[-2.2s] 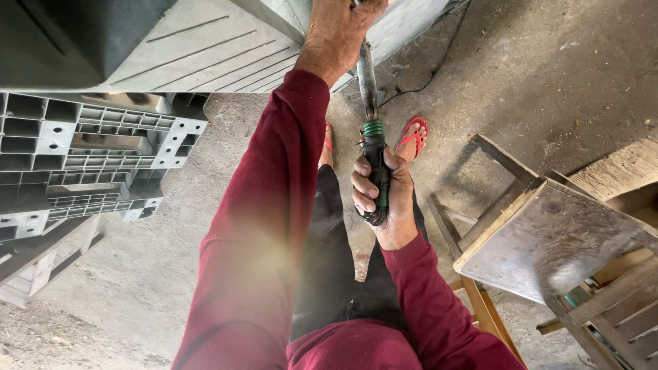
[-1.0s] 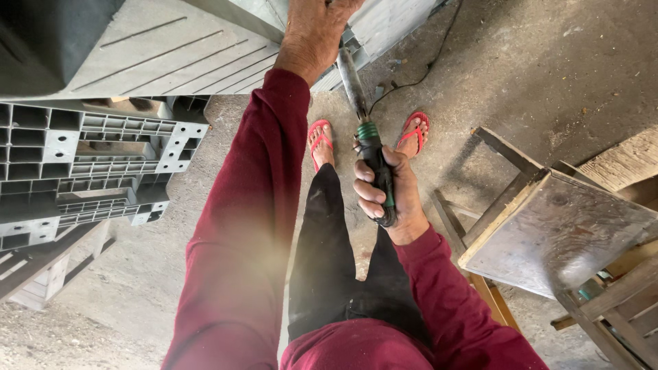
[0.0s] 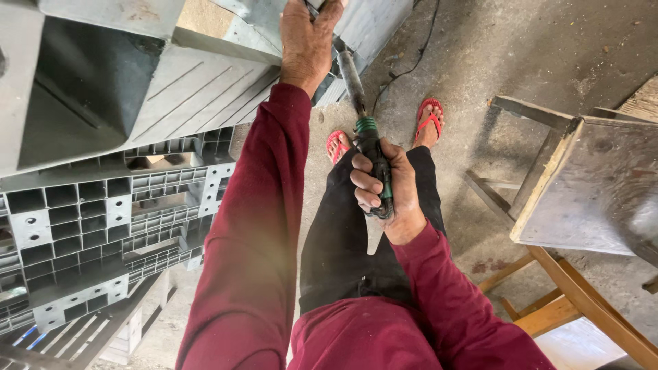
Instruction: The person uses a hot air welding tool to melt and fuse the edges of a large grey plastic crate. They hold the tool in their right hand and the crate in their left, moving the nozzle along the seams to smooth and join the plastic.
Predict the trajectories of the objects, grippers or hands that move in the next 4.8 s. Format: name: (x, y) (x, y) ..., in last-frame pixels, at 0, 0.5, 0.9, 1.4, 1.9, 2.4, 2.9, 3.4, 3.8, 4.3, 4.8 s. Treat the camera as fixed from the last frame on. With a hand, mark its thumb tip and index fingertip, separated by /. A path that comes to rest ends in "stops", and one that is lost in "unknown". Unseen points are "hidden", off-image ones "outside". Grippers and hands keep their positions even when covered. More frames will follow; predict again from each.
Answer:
green and black handled welding tool: (365, 123) (363, 126) (392, 135) (391, 116) (392, 124) (373, 104) (376, 107) (380, 107) (382, 105) (369, 113) (369, 112)
left hand: (340, 6)/(338, 7) (336, 26)/(337, 9) (332, 14)/(337, 1) (323, 24)/(331, 2) (329, 11)/outside (300, 114)/(265, 108) (323, 121)/(298, 114) (367, 159)/(357, 145) (371, 160)/(369, 150) (368, 127)/(382, 127) (371, 133)/(384, 131)
right hand: (387, 140)/(372, 163) (386, 141)/(369, 157) (394, 165)/(390, 157) (398, 142)/(391, 138) (397, 141)/(396, 131) (380, 118)/(377, 107) (384, 116)/(382, 103) (386, 121)/(386, 110) (388, 120)/(388, 108) (374, 121)/(377, 107) (373, 124)/(377, 108)

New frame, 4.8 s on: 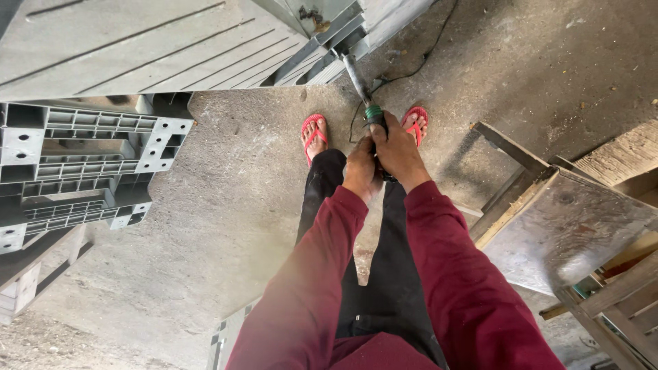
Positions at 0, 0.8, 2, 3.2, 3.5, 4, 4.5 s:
green and black handled welding tool: (372, 111) (380, 103) (380, 103) (377, 105) (382, 122) (389, 102) (385, 96)
left hand: (368, 133)/(382, 133) (368, 123)/(379, 123) (370, 125)/(380, 128) (369, 127)/(380, 130) (354, 122)/(361, 120) (344, 101)/(349, 100) (367, 115)/(378, 117)
right hand: (377, 126)/(382, 109) (380, 119)/(391, 103) (380, 118)/(389, 101) (379, 124)/(386, 103) (380, 145)/(386, 123) (390, 123)/(391, 101) (388, 117)/(389, 97)

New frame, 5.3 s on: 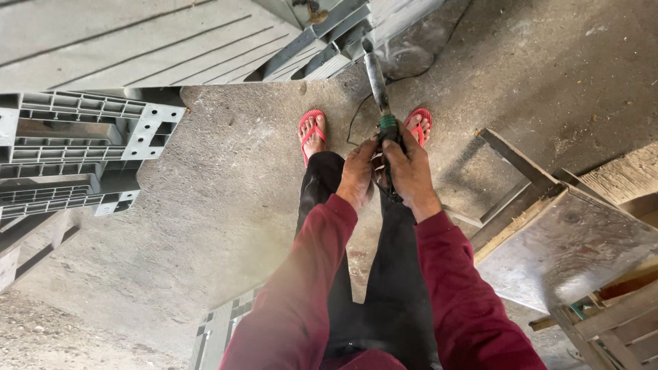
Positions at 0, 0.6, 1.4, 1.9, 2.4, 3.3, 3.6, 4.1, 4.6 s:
green and black handled welding tool: (388, 120) (382, 114) (383, 118) (385, 119) (385, 120) (394, 112) (385, 98) (378, 126) (370, 114)
left hand: (372, 138)/(382, 143) (368, 134)/(378, 137) (338, 63)/(342, 59) (342, 54)/(345, 54) (337, 72)/(340, 68) (373, 134)/(383, 135) (368, 140)/(388, 143) (345, 117)/(348, 110) (331, 129)/(329, 121)
right hand: (388, 144)/(389, 122) (379, 138)/(385, 114) (381, 140)/(385, 117) (383, 144)/(388, 121) (385, 145)/(390, 121) (395, 138)/(403, 109) (386, 123)/(385, 101) (384, 155)/(389, 127) (372, 142)/(379, 114)

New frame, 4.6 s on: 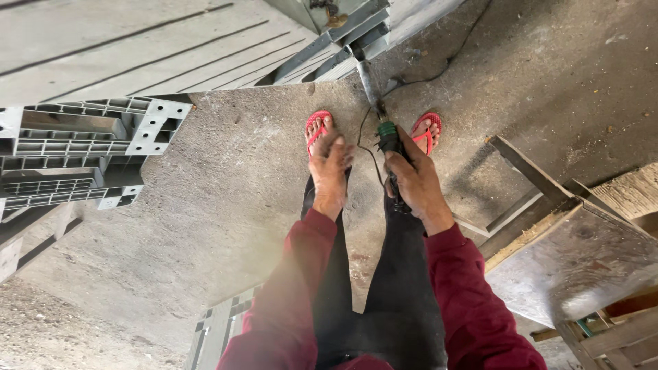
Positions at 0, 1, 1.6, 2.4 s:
green and black handled welding tool: (386, 126) (361, 140) (361, 145) (355, 147)
left hand: (343, 138)/(340, 129) (350, 156)/(357, 172) (352, 159)/(359, 167) (347, 161)/(355, 164)
right hand: (387, 155)/(394, 125) (361, 168)/(371, 137) (358, 169)/(370, 137) (354, 174)/(367, 145)

